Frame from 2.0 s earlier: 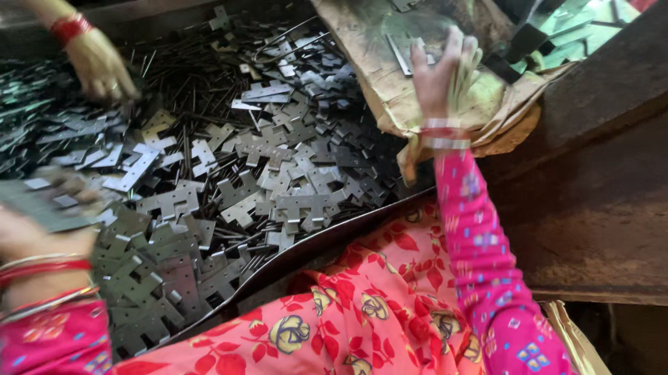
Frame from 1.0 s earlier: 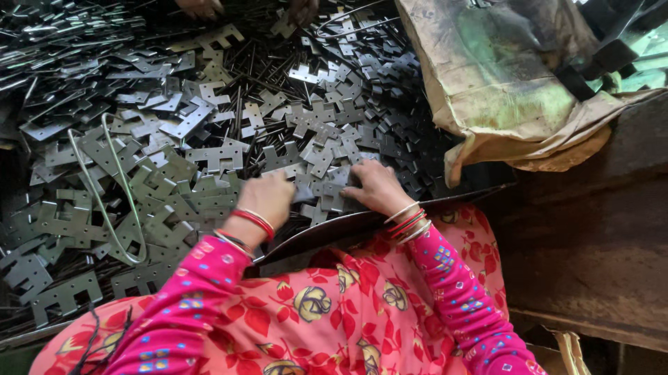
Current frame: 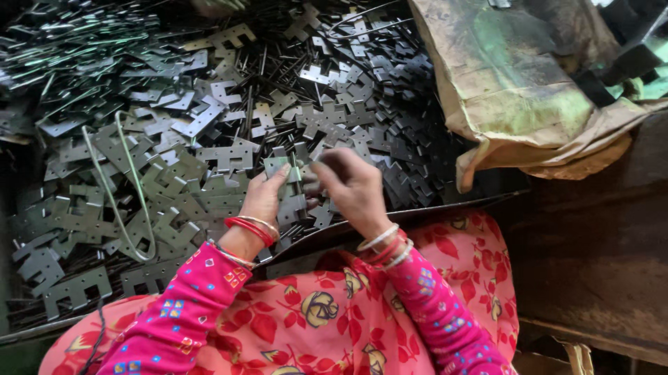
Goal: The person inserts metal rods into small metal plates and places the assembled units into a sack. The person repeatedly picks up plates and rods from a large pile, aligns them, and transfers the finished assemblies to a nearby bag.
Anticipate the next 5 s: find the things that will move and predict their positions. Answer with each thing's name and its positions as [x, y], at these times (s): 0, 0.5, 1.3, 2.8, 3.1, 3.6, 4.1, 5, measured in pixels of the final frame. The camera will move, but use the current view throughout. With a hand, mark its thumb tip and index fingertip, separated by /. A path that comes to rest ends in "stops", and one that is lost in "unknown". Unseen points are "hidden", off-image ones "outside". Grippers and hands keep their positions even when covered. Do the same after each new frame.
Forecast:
notched metal hinge plate: [284, 187] [313, 187] [509, 53] hidden hidden hidden hidden hidden
notched metal hinge plate: [296, 190] [322, 184] [517, 55] hidden hidden hidden hidden hidden
thin metal rod: [295, 177] [326, 166] [496, 48] hidden hidden hidden hidden hidden
notched metal hinge plate: hidden hidden [257, 154] [256, 135] [210, 137] [258, 167] [330, 162] [516, 40]
notched metal hinge plate: hidden hidden hidden [352, 159] [359, 160] [274, 181] [339, 164] [522, 43]
thin metal rod: hidden hidden hidden hidden [221, 158] [287, 156] [345, 155] [503, 42]
left hand: [282, 167]/[297, 168] [242, 175]/[236, 158] [256, 167]/[252, 148] [263, 147]/[258, 135] [218, 120]/[233, 119] [264, 151]/[285, 151] [237, 164]/[238, 146] [250, 130]/[270, 126]
right hand: [311, 173]/[315, 167] [328, 187]/[329, 175] [504, 69]/[532, 56] [358, 175]/[366, 158] [365, 162]/[365, 159] [287, 205]/[297, 180] [340, 179]/[340, 170] [368, 144]/[377, 135]

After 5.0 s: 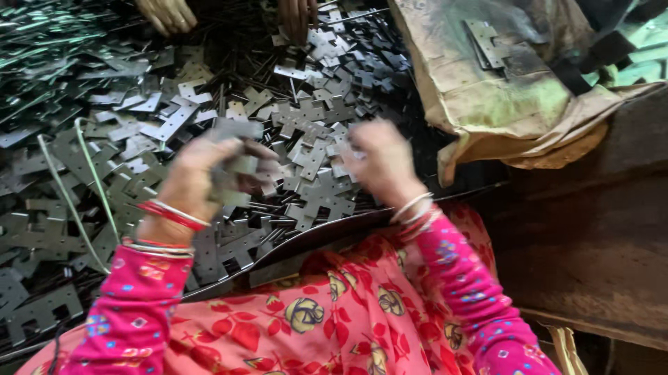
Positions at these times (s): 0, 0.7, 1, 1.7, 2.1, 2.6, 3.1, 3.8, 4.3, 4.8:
notched metal hinge plate: [235, 158] [216, 138] [209, 131] [270, 180] [311, 153] [472, 55] [469, 51] [469, 51] [469, 51] hidden
notched metal hinge plate: hidden [317, 145] [341, 143] [284, 176] [320, 153] [479, 57] [475, 53] [475, 53] [475, 53] hidden
thin metal rod: hidden hidden [242, 155] [281, 168] [327, 145] [462, 58] [457, 52] [457, 52] [457, 52] hidden
notched metal hinge plate: hidden hidden hidden hidden hidden hidden [155, 129] [206, 143] [267, 174] [277, 181]
notched metal hinge plate: hidden hidden hidden hidden hidden hidden hidden [321, 166] [289, 160] [286, 180]
thin metal rod: hidden hidden hidden hidden hidden hidden hidden [233, 130] [269, 155] [290, 164]
left hand: [229, 139]/[249, 134] [247, 182]/[240, 171] [227, 131]/[228, 133] [273, 172]/[286, 170] [263, 160]/[248, 158] [228, 166]/[204, 152] [137, 101]/[163, 107] [233, 149]/[232, 151] [269, 158]/[281, 156] [271, 153]/[288, 158]
right hand: [350, 147]/[358, 139] [311, 174]/[318, 161] [362, 129]/[362, 135] [293, 159]/[298, 149] [327, 169]/[325, 163] [481, 51]/[509, 45] [299, 198]/[308, 181] [338, 175]/[343, 165] [299, 179]/[300, 167] [297, 186]/[291, 176]

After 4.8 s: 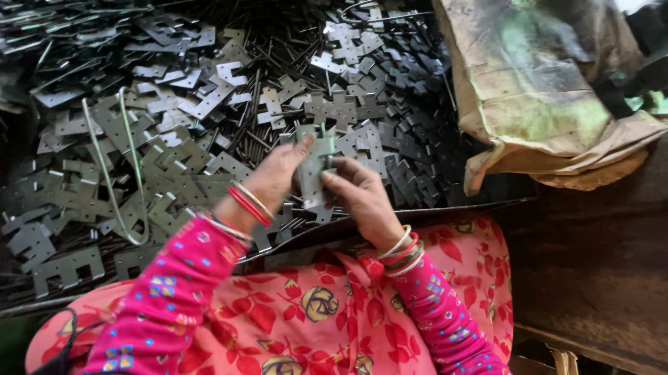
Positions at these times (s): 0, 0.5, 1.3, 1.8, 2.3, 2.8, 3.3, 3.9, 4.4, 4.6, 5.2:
notched metal hinge plate: [312, 167] [335, 168] [534, 59] [534, 59] [534, 59] hidden hidden hidden hidden hidden hidden
notched metal hinge plate: [322, 167] [344, 169] [540, 59] [540, 59] [540, 59] hidden hidden hidden hidden hidden hidden
thin metal rod: [326, 151] [348, 156] [453, 98] [520, 60] [520, 60] hidden hidden hidden hidden hidden hidden
notched metal hinge plate: hidden hidden [225, 96] [253, 135] [259, 137] [253, 143] [294, 161] [342, 156] [541, 43] [525, 53] [528, 57]
notched metal hinge plate: hidden hidden hidden hidden hidden hidden [304, 167] [350, 156] [547, 45] [534, 54] [544, 56]
thin metal rod: hidden hidden hidden hidden hidden [263, 144] [288, 161] [359, 141] hidden hidden hidden
notched metal hinge plate: hidden hidden hidden hidden hidden hidden hidden hidden [307, 144] [296, 172] [233, 106]
left hand: [308, 138]/[323, 145] [252, 174]/[251, 155] [232, 99]/[239, 87] [257, 161]/[242, 150] [262, 153]/[257, 149] [272, 126]/[280, 126] [287, 130]/[310, 144] [301, 177]/[293, 178] [275, 132]/[277, 123] [286, 151]/[284, 141] [239, 122]/[245, 90]
right hand: [330, 175]/[324, 164] [348, 174]/[344, 165] [441, 110]/[451, 105] [322, 180]/[326, 162] [343, 184]/[351, 165] [340, 188]/[352, 175] [305, 155]/[315, 151] [353, 160]/[352, 151] [552, 38]/[559, 31] [540, 45]/[576, 37] [326, 177]/[325, 168]

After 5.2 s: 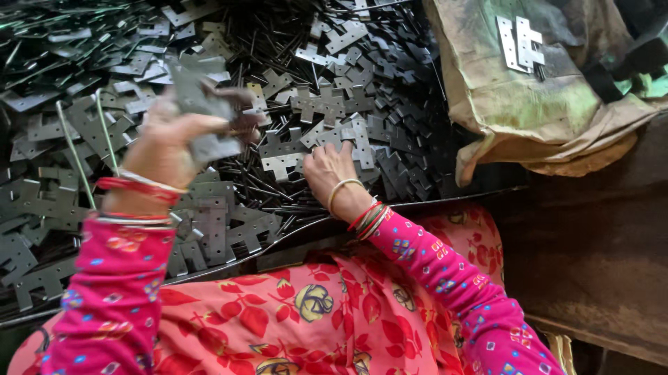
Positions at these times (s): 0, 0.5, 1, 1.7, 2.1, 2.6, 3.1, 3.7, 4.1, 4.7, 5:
notched metal hinge plate: [204, 111] [303, 193] [208, 125] [266, 168] [307, 158] [328, 158] [532, 26] [536, 40] hidden hidden hidden
notched metal hinge plate: hidden [349, 138] [352, 138] [279, 167] [316, 158] [336, 159] [540, 27] [544, 38] hidden hidden hidden
thin metal rod: hidden hidden [234, 134] [282, 154] [330, 144] [341, 145] hidden hidden hidden hidden hidden
notched metal hinge plate: hidden hidden hidden hidden hidden [271, 170] [199, 120] [248, 147] [230, 130] [207, 107] [248, 152]
notched metal hinge plate: hidden hidden hidden hidden hidden hidden hidden hidden [345, 174] [367, 146] [331, 152]
thin metal rod: hidden hidden hidden hidden hidden hidden hidden hidden hidden [270, 144] [259, 154]
left hand: [218, 125]/[223, 90] [289, 194]/[287, 195] [225, 104]/[234, 103] [271, 142]/[287, 144] [288, 175]/[283, 182] [259, 155]/[254, 150] [187, 78]/[203, 89] [261, 143]/[274, 152] [279, 207]/[279, 206] [238, 116]/[239, 122] [264, 144]/[272, 139]
right hand: [314, 175]/[313, 166] [349, 148]/[357, 143] [346, 152]/[347, 140] [304, 162]/[306, 153] [324, 168]/[320, 165] [339, 165]/[333, 160] [536, 24]/[548, 23] [352, 199]/[339, 171] [348, 194]/[348, 177] [381, 137]/[375, 138] [337, 147]/[338, 134]

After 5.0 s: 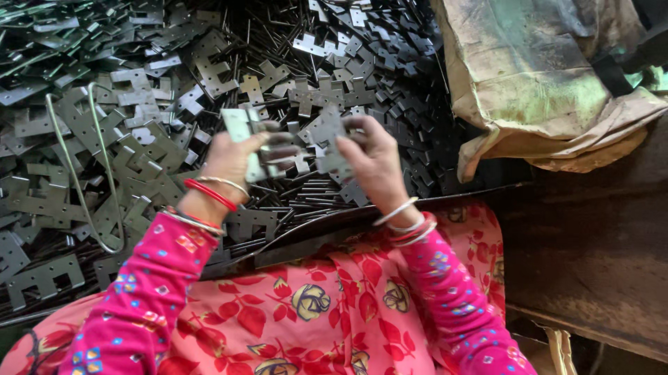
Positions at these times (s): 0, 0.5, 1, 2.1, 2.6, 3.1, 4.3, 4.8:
notched metal hinge plate: [246, 142] [271, 155] [479, 44] hidden hidden hidden hidden hidden
notched metal hinge plate: [332, 143] [285, 157] [488, 45] hidden hidden hidden hidden hidden
thin metal rod: [258, 144] [285, 140] hidden hidden hidden hidden hidden hidden
notched metal hinge plate: hidden hidden hidden [244, 126] [279, 176] [233, 119] [276, 133] [253, 135]
left hand: [263, 133]/[272, 128] [270, 133]/[290, 128] [265, 204]/[266, 200] [235, 125]/[239, 105] [265, 180]/[268, 165] [236, 105]/[249, 108] [268, 146]/[280, 134] [267, 146]/[263, 145]
right hand: [338, 138]/[340, 124] [305, 168]/[304, 154] [492, 48]/[499, 40] [271, 170]/[272, 143] [351, 147]/[361, 140] [353, 134]/[354, 135] [345, 145]/[341, 147] [347, 144]/[343, 146]

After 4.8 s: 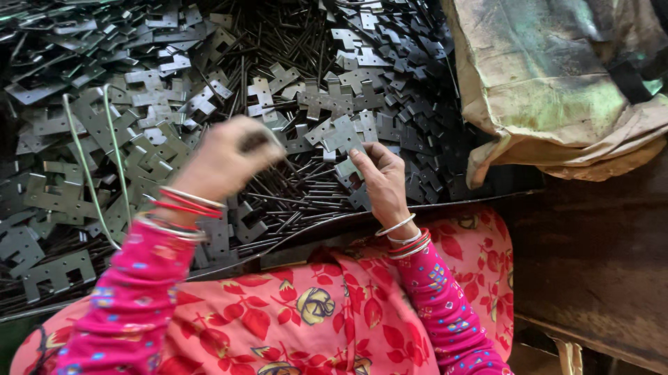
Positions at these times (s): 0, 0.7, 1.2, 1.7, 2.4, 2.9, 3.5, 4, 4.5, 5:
notched metal hinge plate: [261, 141] [263, 162] [313, 160] [563, 29] hidden hidden hidden hidden hidden hidden
notched metal hinge plate: [345, 139] [273, 164] [324, 159] [571, 30] hidden hidden hidden hidden hidden hidden
thin metal rod: hidden [269, 149] [330, 143] hidden hidden hidden hidden hidden hidden hidden
notched metal hinge plate: hidden hidden hidden [240, 116] [266, 150] [255, 145] [243, 140] [264, 160] [300, 158] [418, 61]
notched metal hinge plate: hidden hidden hidden hidden hidden [288, 150] [323, 110] [277, 159] [310, 157] [427, 63]
thin metal rod: hidden hidden hidden hidden hidden hidden [252, 132] [276, 145] [316, 142] [424, 87]
left hand: [274, 152]/[270, 150] [249, 135]/[278, 142] [255, 176]/[241, 165] [224, 107]/[226, 110] [258, 159]/[278, 140] [267, 191]/[269, 187] [254, 121]/[269, 125] [266, 136]/[282, 135] [230, 153]/[222, 143] [199, 105]/[211, 105]
right hand: [353, 151]/[349, 153] [275, 201]/[284, 163] [321, 164]/[314, 157] [556, 27]/[573, 16] [304, 147]/[311, 129] [295, 164]/[284, 128] [334, 97]/[329, 96] [299, 141]/[297, 132] [312, 165]/[308, 159] [434, 100]/[440, 87]

